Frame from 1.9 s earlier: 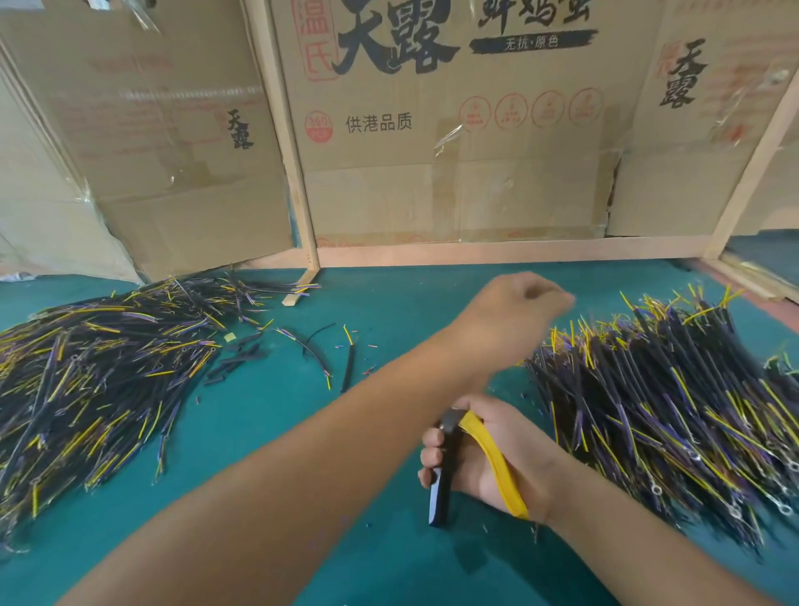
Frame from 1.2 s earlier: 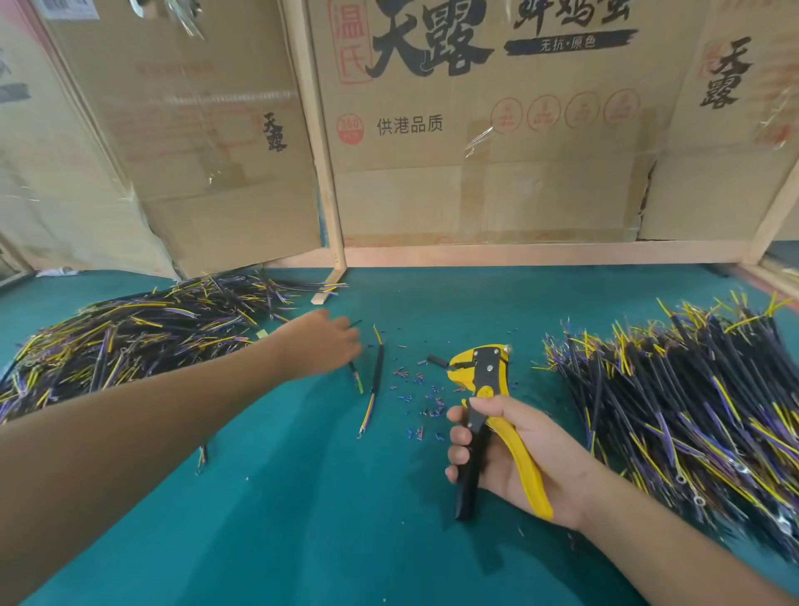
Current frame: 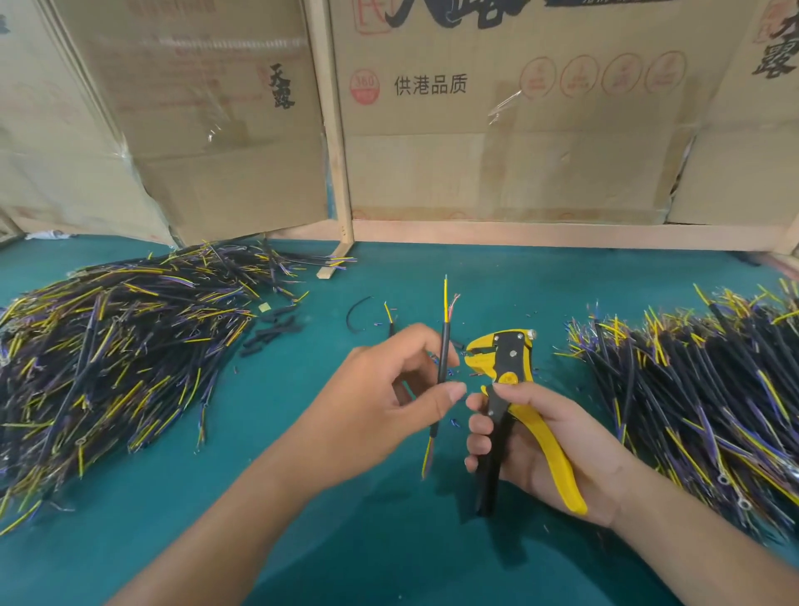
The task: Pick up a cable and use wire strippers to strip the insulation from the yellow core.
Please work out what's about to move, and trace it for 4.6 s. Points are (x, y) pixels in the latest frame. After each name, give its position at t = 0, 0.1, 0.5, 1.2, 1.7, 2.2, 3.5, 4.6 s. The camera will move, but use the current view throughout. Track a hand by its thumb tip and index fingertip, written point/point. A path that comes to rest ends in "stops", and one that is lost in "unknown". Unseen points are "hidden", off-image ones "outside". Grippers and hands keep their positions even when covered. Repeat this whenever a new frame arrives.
black sleeved cable with yellow core: (442, 372) (432, 396) (415, 407) (393, 389) (397, 374) (399, 406) (409, 387) (392, 364)
left hand: (457, 387)/(451, 375) (442, 355)/(447, 378) (424, 340)/(453, 357) (425, 334)/(439, 332) (424, 342)/(441, 318) (437, 358)/(453, 340) (444, 363)/(464, 313) (424, 349)/(417, 355)

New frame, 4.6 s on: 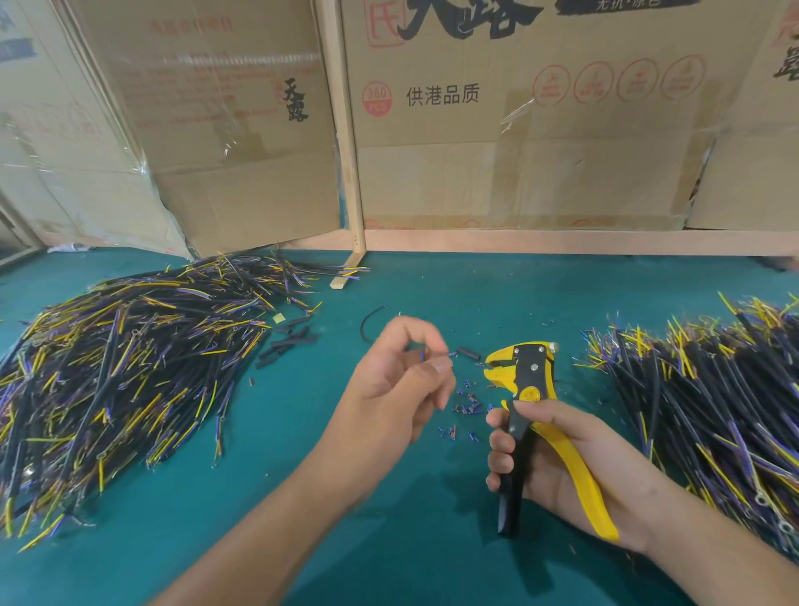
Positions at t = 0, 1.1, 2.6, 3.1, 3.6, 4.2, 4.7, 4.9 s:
yellow and black wire stripper: (529, 405) (550, 417) hidden (554, 435) (553, 424) (551, 425) (671, 369) (578, 412)
black sleeved cable with yellow core: (415, 381) (440, 397) hidden (415, 402) (408, 392) (400, 391) (354, 362) (371, 370)
left hand: (445, 364)/(438, 370) (453, 353)/(482, 415) unknown
right hand: (507, 407)/(484, 423) (515, 449)/(495, 440) unknown

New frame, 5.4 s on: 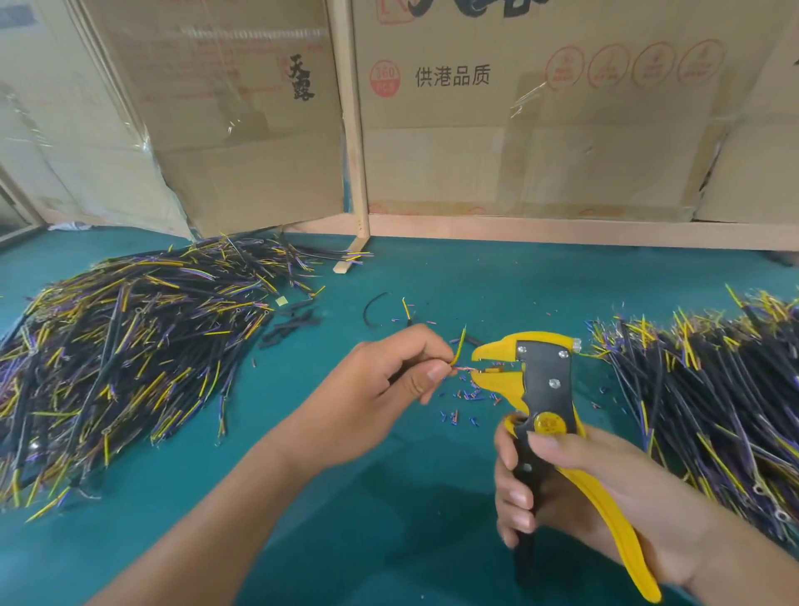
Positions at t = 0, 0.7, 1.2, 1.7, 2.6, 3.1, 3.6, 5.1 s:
yellow and black wire stripper: (572, 419) (556, 451) (560, 438) (548, 399) (555, 396) (530, 390) (480, 374) (470, 377)
black sleeved cable with yellow core: (390, 364) (412, 382) (409, 379) (409, 377) hidden hidden hidden hidden
black sleeved cable with yellow and purple cores: hidden hidden hidden hidden hidden hidden (213, 390) (355, 354)

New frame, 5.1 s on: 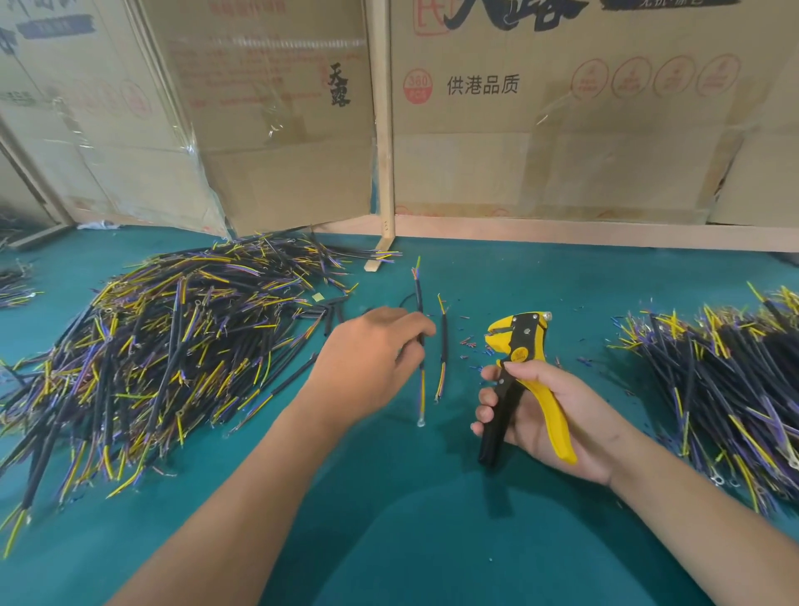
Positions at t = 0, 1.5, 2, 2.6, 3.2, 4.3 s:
black sleeved cable with yellow and purple cores: (421, 340) (411, 321) (442, 331) (409, 386) (429, 390) (429, 390)
black sleeved cable with yellow, blue and purple cores: (290, 381) (290, 381) (290, 381) (290, 381) (319, 355) (449, 355)
left hand: (412, 336)/(429, 332) (420, 304)/(435, 304) (442, 326)/(451, 309) (418, 355)/(414, 351) (313, 354)/(301, 345) (445, 335)/(436, 317)

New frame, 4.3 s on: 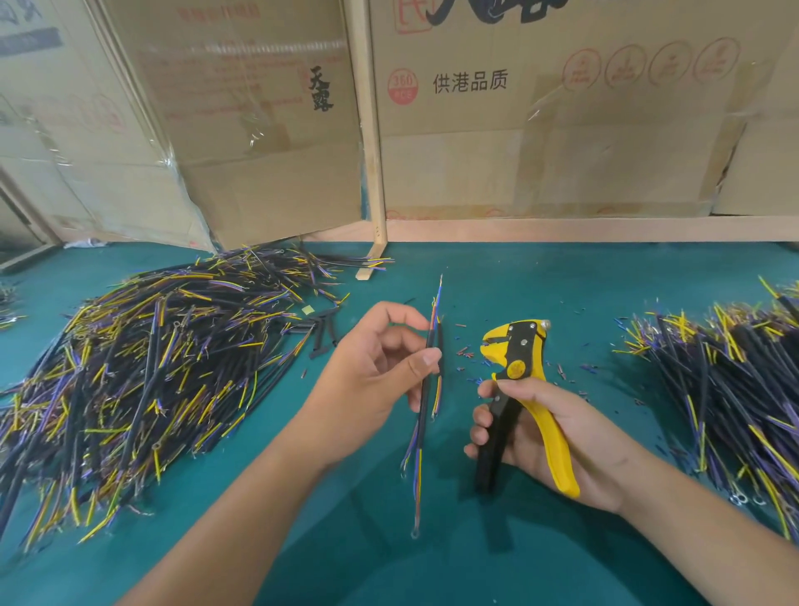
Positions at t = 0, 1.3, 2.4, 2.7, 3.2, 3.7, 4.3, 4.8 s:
yellow and black wire stripper: (516, 377) (515, 379) (508, 408) (525, 398) (537, 401) (538, 398) (537, 400) (524, 383)
black sleeved cable with yellow, blue and purple cores: (426, 397) (419, 414) (387, 359) (430, 388) (453, 392) (425, 368) (425, 366) (381, 333)
left hand: (436, 352)/(426, 332) (441, 359)/(437, 317) (417, 369)/(427, 354) (450, 397)/(465, 385) (469, 414)/(484, 405) (469, 391)/(476, 391) (464, 389)/(472, 389) (422, 346)/(430, 342)
right hand: (490, 389)/(474, 397) (488, 389)/(474, 397) (477, 439)/(453, 427) (482, 398)/(464, 413) (484, 412)/(481, 419) (470, 414)/(485, 421) (484, 406)/(481, 420) (510, 426)/(458, 384)

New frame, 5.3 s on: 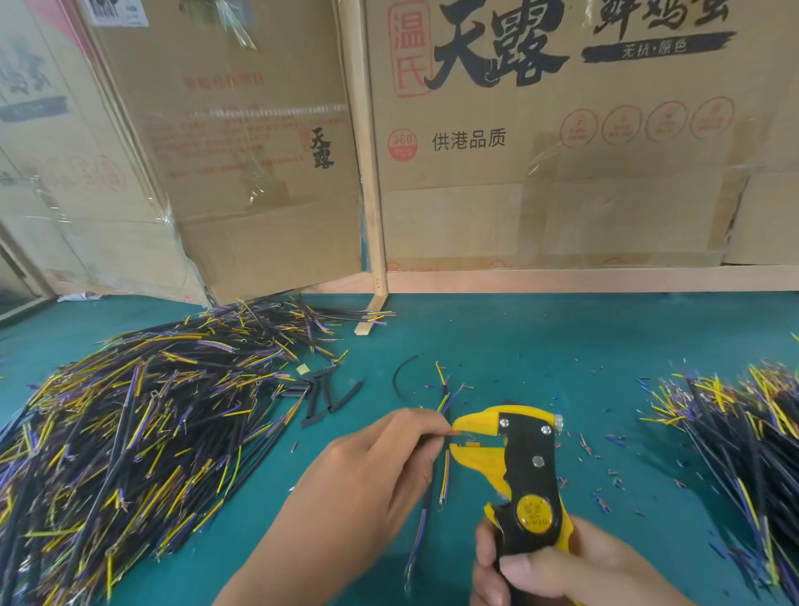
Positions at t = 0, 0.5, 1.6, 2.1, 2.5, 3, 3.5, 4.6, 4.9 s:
yellow and black wire stripper: hidden hidden hidden hidden (550, 519) (561, 493) (584, 486) (590, 498) (589, 501)
black sleeved cable with yellow, blue and purple cores: hidden hidden hidden hidden (400, 454) (391, 463) (440, 505) (438, 521) (440, 516)

